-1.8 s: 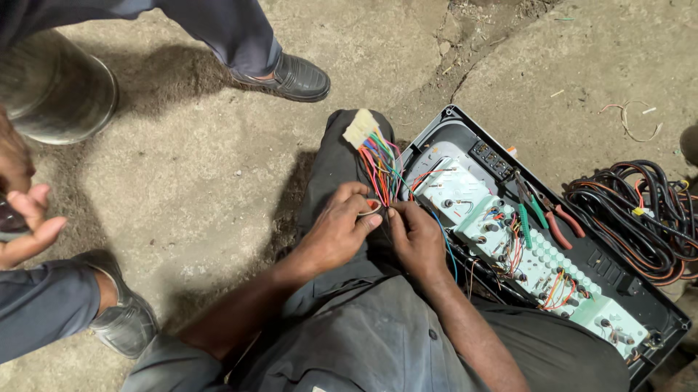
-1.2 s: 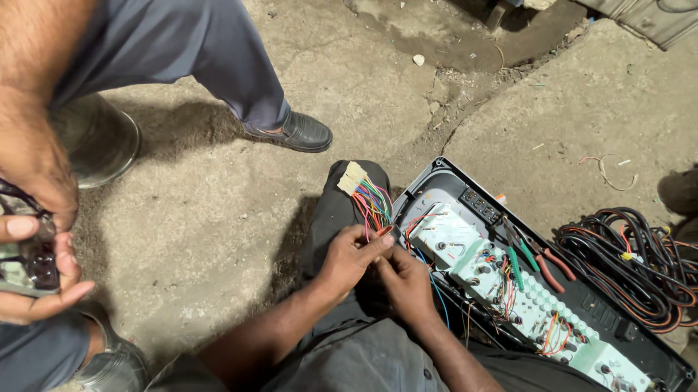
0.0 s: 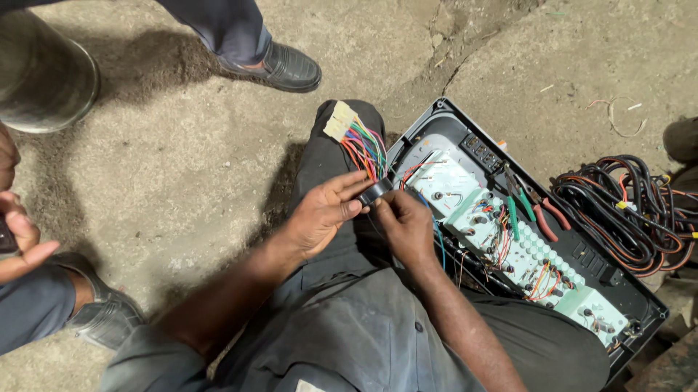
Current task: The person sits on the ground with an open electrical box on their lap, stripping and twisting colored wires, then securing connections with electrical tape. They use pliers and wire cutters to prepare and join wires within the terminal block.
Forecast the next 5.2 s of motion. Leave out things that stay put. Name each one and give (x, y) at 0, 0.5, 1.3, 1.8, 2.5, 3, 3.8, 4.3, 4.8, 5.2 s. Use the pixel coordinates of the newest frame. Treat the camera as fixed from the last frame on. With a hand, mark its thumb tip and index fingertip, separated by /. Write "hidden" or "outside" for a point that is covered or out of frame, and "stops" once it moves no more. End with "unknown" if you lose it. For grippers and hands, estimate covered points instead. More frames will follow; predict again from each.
black electrical tape roll: (374, 192) (381, 178) (373, 212) (371, 219) (379, 214) (389, 185) (388, 190) (392, 190) (381, 213) (386, 186)
left hand: (357, 205)/(365, 175) (370, 183)/(371, 175) (376, 195)/(381, 186) (376, 189)/(367, 199) (372, 191)/(365, 195) (377, 188)/(378, 191) (376, 189)/(376, 190) (374, 192)/(378, 190) (377, 186)/(375, 192) (369, 189)/(374, 172)
right hand: (379, 204)/(381, 207) (376, 203)/(379, 201) (385, 206)/(377, 212) (381, 216)/(381, 191) (382, 214)/(375, 198) (392, 200)/(392, 183) (387, 196)/(391, 183) (383, 192)/(380, 190) (399, 210)/(399, 194) (384, 199)/(396, 179)

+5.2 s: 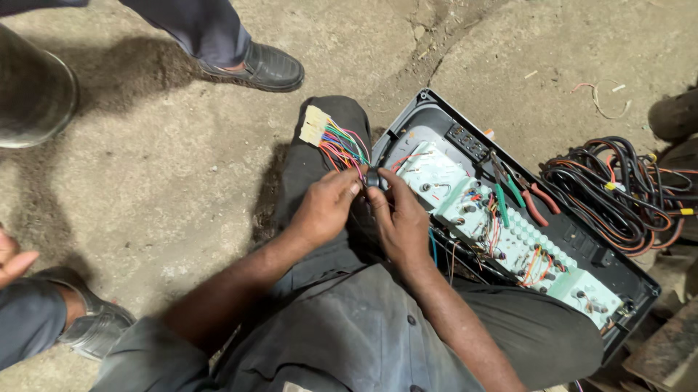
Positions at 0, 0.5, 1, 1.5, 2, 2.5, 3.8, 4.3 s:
black electrical tape roll: (373, 180) (357, 203) (361, 241) (322, 207) (336, 191) (339, 192) (348, 187) (350, 186)
multicolored wire harness with cream connector: (341, 147) (345, 150) (346, 146) (348, 148) (350, 145) (352, 145) stops
left hand: (356, 184)/(361, 167) (352, 204)/(355, 194) (364, 236)/(373, 229) (321, 195)/(325, 184) (334, 182)/(339, 169) (355, 202)/(341, 174) (356, 202)/(352, 189) (353, 200)/(354, 192)
right hand: (372, 193)/(383, 173) (360, 191)/(367, 192) (367, 169)/(369, 172) (364, 185)/(367, 180) (357, 184)/(350, 180) (356, 177)/(357, 182) (368, 178)/(358, 185) (379, 181)/(373, 182)

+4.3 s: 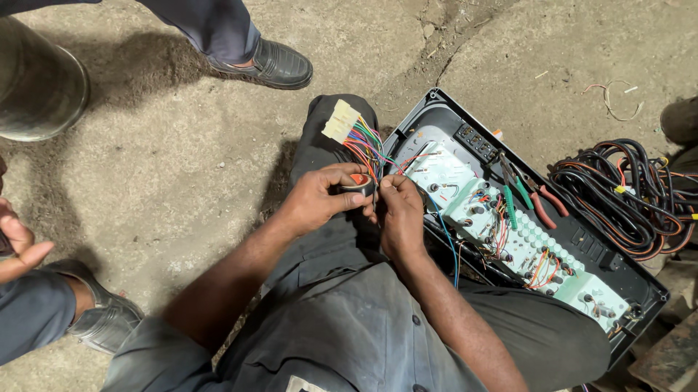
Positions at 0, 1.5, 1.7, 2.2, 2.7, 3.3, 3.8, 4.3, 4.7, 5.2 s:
black electrical tape roll: (358, 185) (374, 181) (372, 178) (361, 189) (373, 183) (372, 185) (353, 212) (355, 205) (358, 206) (353, 213)
multicolored wire harness with cream connector: (364, 147) (361, 147) (354, 151) (359, 150) (354, 154) (355, 152) (351, 161) (360, 154) stops
left hand: (361, 199)/(361, 191) (368, 200)/(371, 187) (379, 194)/(350, 166) (360, 195)/(347, 174) (366, 188)/(358, 181) (352, 192)/(352, 178) (356, 191)/(361, 200) (359, 180)/(359, 178) (356, 186)/(360, 174) (357, 180)/(342, 190)
right hand: (386, 181)/(380, 181) (373, 197)/(376, 195) (364, 205)/(372, 208) (375, 185)/(369, 199) (360, 206)/(368, 210) (363, 204)/(366, 198) (367, 197)/(367, 197) (350, 214)/(353, 208) (362, 201)/(356, 208) (359, 210)/(369, 190)

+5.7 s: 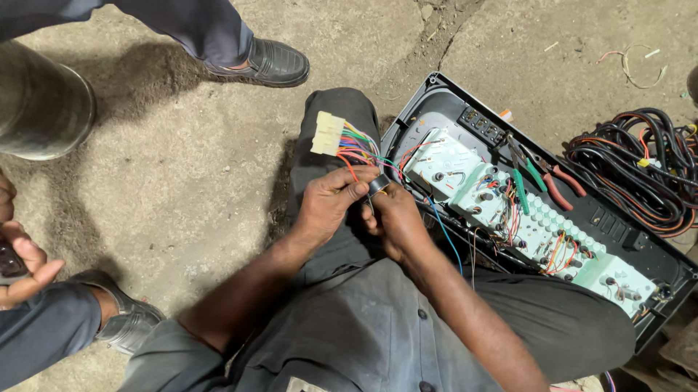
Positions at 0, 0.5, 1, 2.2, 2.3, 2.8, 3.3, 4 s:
black electrical tape roll: (378, 184) (353, 222) (351, 210) (359, 213) (376, 199) (370, 203) (382, 184) (356, 211)
left hand: (364, 185)/(372, 176) (356, 188)/(354, 195) (357, 188)/(356, 189) (361, 180)/(356, 190) (361, 179)/(357, 186) (364, 193)/(363, 188) (360, 184)/(364, 181) (355, 197)/(358, 183)
right hand: (373, 195)/(370, 189) (368, 217)/(362, 198) (371, 205)/(376, 185) (374, 211)/(367, 191) (376, 197)/(372, 198) (364, 211)/(368, 193) (375, 190)/(375, 190) (360, 189)/(364, 188)

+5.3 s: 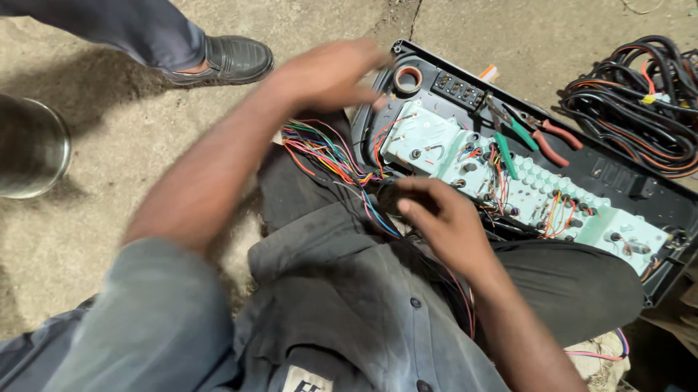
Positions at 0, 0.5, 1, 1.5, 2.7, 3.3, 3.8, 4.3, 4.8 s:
multicolored wire harness with cream connector: (325, 152) (324, 156) (332, 152) (333, 139) (308, 128) (323, 106) (341, 93) (328, 110) (320, 118)
left hand: (379, 106)/(390, 65) (306, 176)/(318, 122) (301, 130)/(314, 124) (304, 96)/(310, 97) (282, 110)/(281, 106) (315, 235)/(325, 199) (310, 134)/(308, 115) (213, 148)/(210, 138) (322, 98)/(326, 96)
right hand: (402, 205)/(399, 187) (368, 185)/(352, 173) (406, 227)/(403, 216) (402, 200)/(401, 194) (320, 159)/(334, 149) (334, 139)/(347, 135) (347, 133)/(357, 139) (336, 147)/(349, 143) (335, 169)/(334, 155)

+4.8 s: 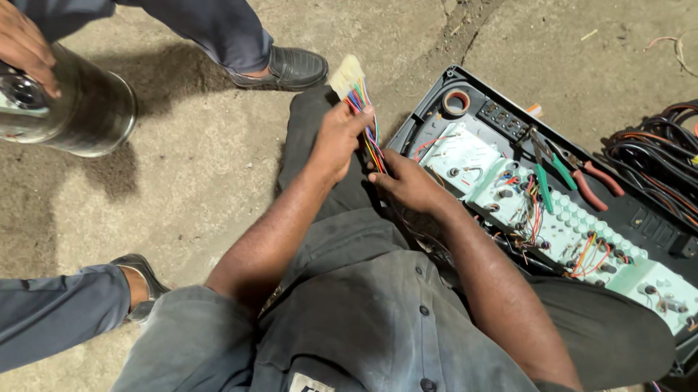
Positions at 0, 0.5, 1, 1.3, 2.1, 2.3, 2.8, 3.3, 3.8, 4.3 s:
multicolored wire harness with cream connector: (365, 125) (365, 135) (352, 159) (328, 165) (331, 173) (332, 172) (332, 171) (334, 170) (340, 168) (345, 175)
left hand: (372, 106)/(375, 106) (359, 91)/(359, 96) (336, 108)/(333, 113) (308, 130)/(313, 136) (298, 129)/(302, 139) (294, 128)/(299, 141) (293, 126)/(295, 138) (296, 125)/(297, 135) (370, 178)/(368, 170) (330, 179)/(335, 164)
right hand: (371, 175)/(371, 162) (380, 180)/(376, 178) (375, 193)/(381, 179) (385, 194)/(385, 185) (416, 210)/(418, 207) (417, 208)/(428, 211) (420, 196)/(422, 189) (421, 201)/(420, 194) (417, 204)/(416, 198) (421, 199)/(422, 192)

